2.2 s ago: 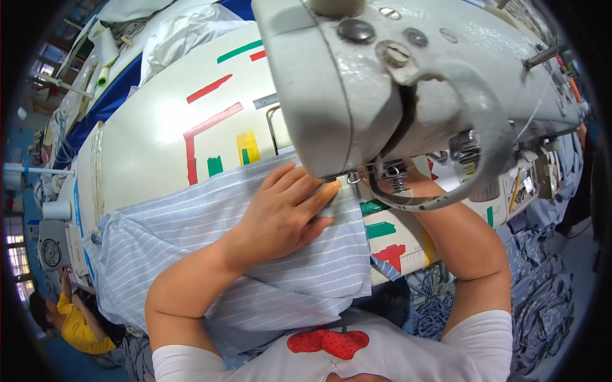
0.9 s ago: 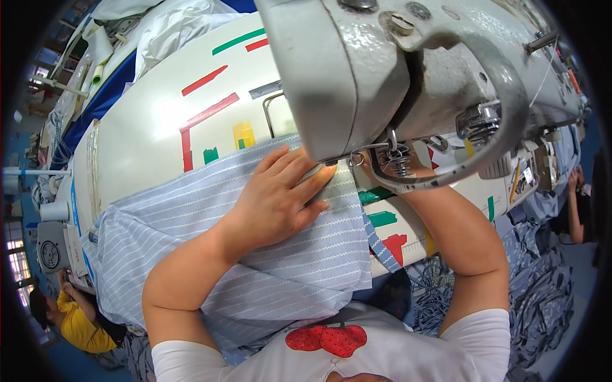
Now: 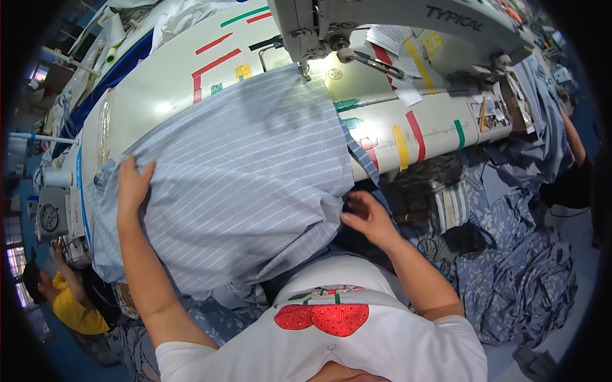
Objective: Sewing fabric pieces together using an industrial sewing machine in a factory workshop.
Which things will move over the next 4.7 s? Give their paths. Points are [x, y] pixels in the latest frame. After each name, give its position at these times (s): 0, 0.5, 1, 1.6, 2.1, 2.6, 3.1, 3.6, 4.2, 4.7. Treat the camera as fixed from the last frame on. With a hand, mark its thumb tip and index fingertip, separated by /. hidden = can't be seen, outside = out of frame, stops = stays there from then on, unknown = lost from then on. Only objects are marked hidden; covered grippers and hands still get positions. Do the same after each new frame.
light blue striped fabric: [239, 186] [229, 183] [230, 195] [205, 209] [193, 205] [228, 201] [232, 197] [228, 200] [181, 195] [194, 222]
blue floral fabric: hidden [347, 247] [336, 260] [324, 215] [307, 201] [324, 206] hidden hidden [264, 242] [308, 234]
narrow blue striped fabric strip: [363, 160] [363, 160] [363, 160] [363, 160] [361, 194] [358, 220] [355, 240] [342, 240] [332, 239] [358, 265]
left hand: [150, 163]/[137, 151] [126, 164]/[122, 168] [303, 257]/[304, 244] [309, 250]/[309, 228] [332, 252]/[330, 244] [328, 259]/[327, 250] [328, 262]/[330, 251] [312, 260]/[314, 251] [234, 263]/[231, 255] [325, 289]/[332, 282]
right hand: [343, 217]/[348, 194] [329, 272]/[317, 255] [330, 272]/[322, 273] [376, 194]/[392, 178] [371, 256]/[369, 246] [365, 274]/[361, 268] [354, 294]/[350, 292] [339, 306]/[339, 307] [338, 324]/[337, 323] [358, 356]/[352, 355]

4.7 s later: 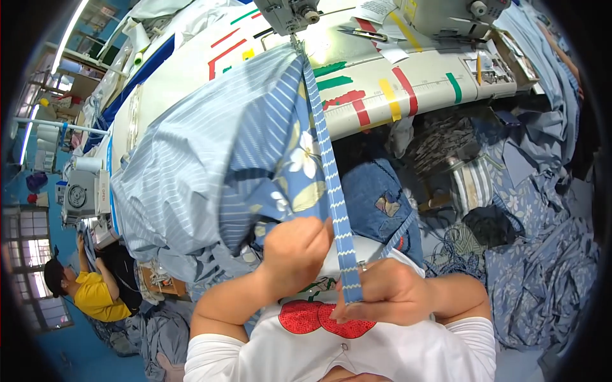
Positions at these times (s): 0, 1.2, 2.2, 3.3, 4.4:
light blue striped fabric: [196, 158] [196, 158] [224, 150] [241, 157] [256, 129]
blue floral fabric: [298, 172] [331, 195] [308, 187] hidden hidden
narrow blue striped fabric strip: [330, 172] [343, 195] [333, 145] hidden hidden
left hand: [320, 239]/[327, 228] [344, 229]/[349, 224] [239, 204]/[232, 196] [334, 224]/[329, 220] [289, 47]/[287, 48]
right hand: [349, 314]/[343, 314] [374, 246]/[374, 239] [355, 212]/[350, 205] [366, 214]/[361, 212] [372, 217]/[370, 215]

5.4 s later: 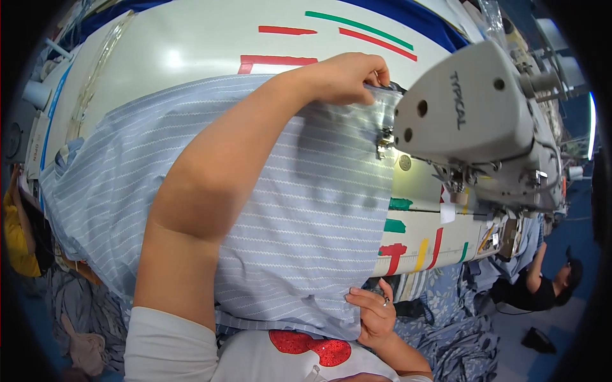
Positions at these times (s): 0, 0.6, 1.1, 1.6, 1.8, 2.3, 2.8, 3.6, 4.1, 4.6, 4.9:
light blue striped fabric: [263, 210] [270, 209] [265, 199] [237, 188] [231, 186] [264, 209] [279, 217] [260, 203] [234, 191] [237, 197] [239, 193]
left hand: [372, 97]/[377, 87] [377, 100]/[382, 86] [377, 94]/[384, 90] [334, 145]/[341, 130] [334, 105]/[340, 90] [373, 104]/[372, 92] [381, 105]/[380, 95] [372, 97]/[372, 92] [338, 142]/[352, 118] [349, 93]/[359, 89] [355, 83]/[355, 80]
right hand: [349, 314]/[354, 314] [346, 314]/[355, 313] [347, 313]/[352, 314] [346, 307]/[345, 308] [346, 306]/[345, 307] [355, 305]/[356, 306] [350, 307]/[356, 299] [347, 307]/[350, 303] [348, 310]/[346, 311] [348, 309]/[347, 313] [354, 306]/[355, 306]

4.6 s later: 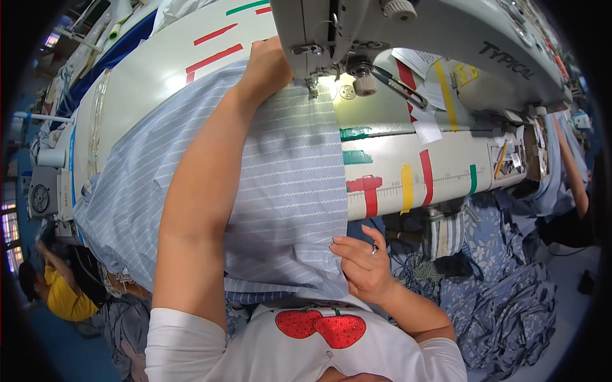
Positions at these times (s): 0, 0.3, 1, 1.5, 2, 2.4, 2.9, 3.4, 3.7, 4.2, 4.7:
light blue striped fabric: [247, 186] [247, 182] [247, 178] [222, 153] [222, 153] [198, 184] [172, 221] [183, 222] [181, 217] [189, 185] [161, 119]
blue floral fabric: hidden hidden hidden hidden hidden hidden [240, 316] [254, 309] [278, 279] [297, 251] [225, 219]
metal thread snips: [401, 88] [401, 88] [475, 105] [508, 118] [490, 114] stops
left hand: [290, 59]/[297, 52] [296, 50]/[296, 47] [273, 25]/[274, 9] [135, 190]/[130, 169] [226, 293]/[199, 287] [248, 301]/[221, 299] [111, 358]/[107, 345] [100, 342]/[95, 332] [218, 293]/[187, 267] [128, 218]/[123, 214] [92, 90]/[80, 74]
right hand: [349, 267]/[347, 270] [349, 260]/[348, 260] [398, 123]/[391, 106] [492, 137]/[489, 129] [360, 268]/[361, 257] [258, 282]/[239, 279] [204, 264]/[193, 269] [257, 265]/[256, 249] [262, 300]/[248, 277] [314, 236]/[295, 213] [275, 269]/[265, 251]

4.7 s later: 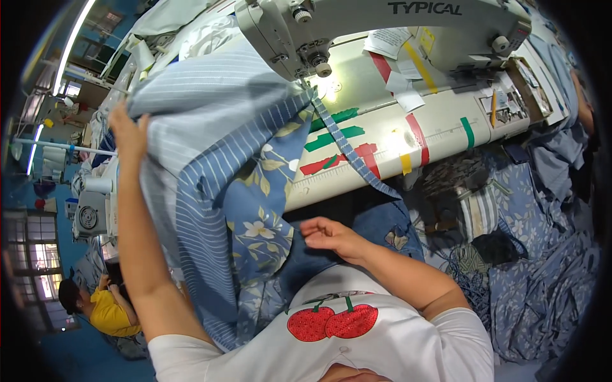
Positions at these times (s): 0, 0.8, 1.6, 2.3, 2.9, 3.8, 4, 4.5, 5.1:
light blue striped fabric: [206, 129] [219, 174] [219, 174] [219, 174] [219, 174] [219, 174] [219, 174] [213, 172] [261, 217]
blue floral fabric: [263, 205] [317, 215] [302, 210] [301, 212] [301, 213] [302, 213] [299, 214] [301, 220] hidden
narrow blue striped fabric strip: [349, 153] [349, 153] [349, 153] [343, 200] [347, 203] [348, 197] [344, 189] [346, 178] hidden
left hand: [145, 111]/[133, 100] [218, 203]/[210, 189] [338, 275]/[346, 257] [350, 267]/[359, 258] [353, 272]/[356, 270] [358, 280]/[358, 277] [358, 284]/[358, 277] [207, 228]/[203, 218] [339, 300]/[334, 298]
right hand: [309, 247]/[300, 233] [338, 268]/[327, 262] [379, 230]/[384, 213] [371, 299]/[365, 295] [363, 296]/[357, 295] [385, 251]/[381, 239] [362, 251]/[354, 245] [361, 251]/[356, 245] [367, 263]/[362, 255]

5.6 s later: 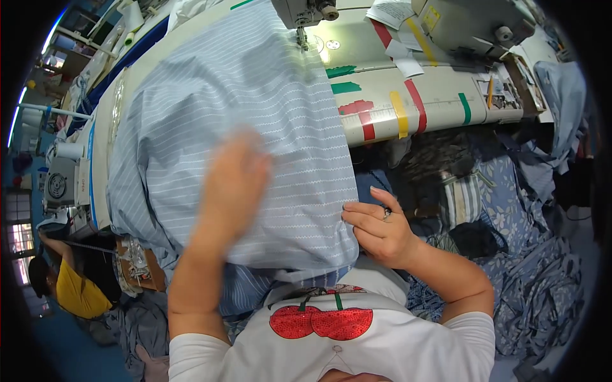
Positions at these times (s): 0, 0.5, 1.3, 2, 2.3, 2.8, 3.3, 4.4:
light blue striped fabric: [244, 158] [242, 150] [254, 134] [255, 89] [244, 101] [221, 132] [193, 132] [178, 125]
blue floral fabric: hidden hidden hidden hidden hidden [297, 203] [341, 183] [289, 170]
left hand: [258, 172]/[243, 150] [205, 97]/[188, 77] [283, 30]/[289, 26] outside [268, 0]/outside [158, 186]/[146, 186] [85, 75]/[83, 82] [322, 256]/[334, 229]
right hand: [359, 236]/[357, 231] [359, 234]/[353, 231] [367, 237]/[367, 236] [334, 126]/[330, 123] [334, 127]/[327, 120] [290, 222]/[290, 214] [378, 224]/[369, 233] [338, 250]/[334, 250]

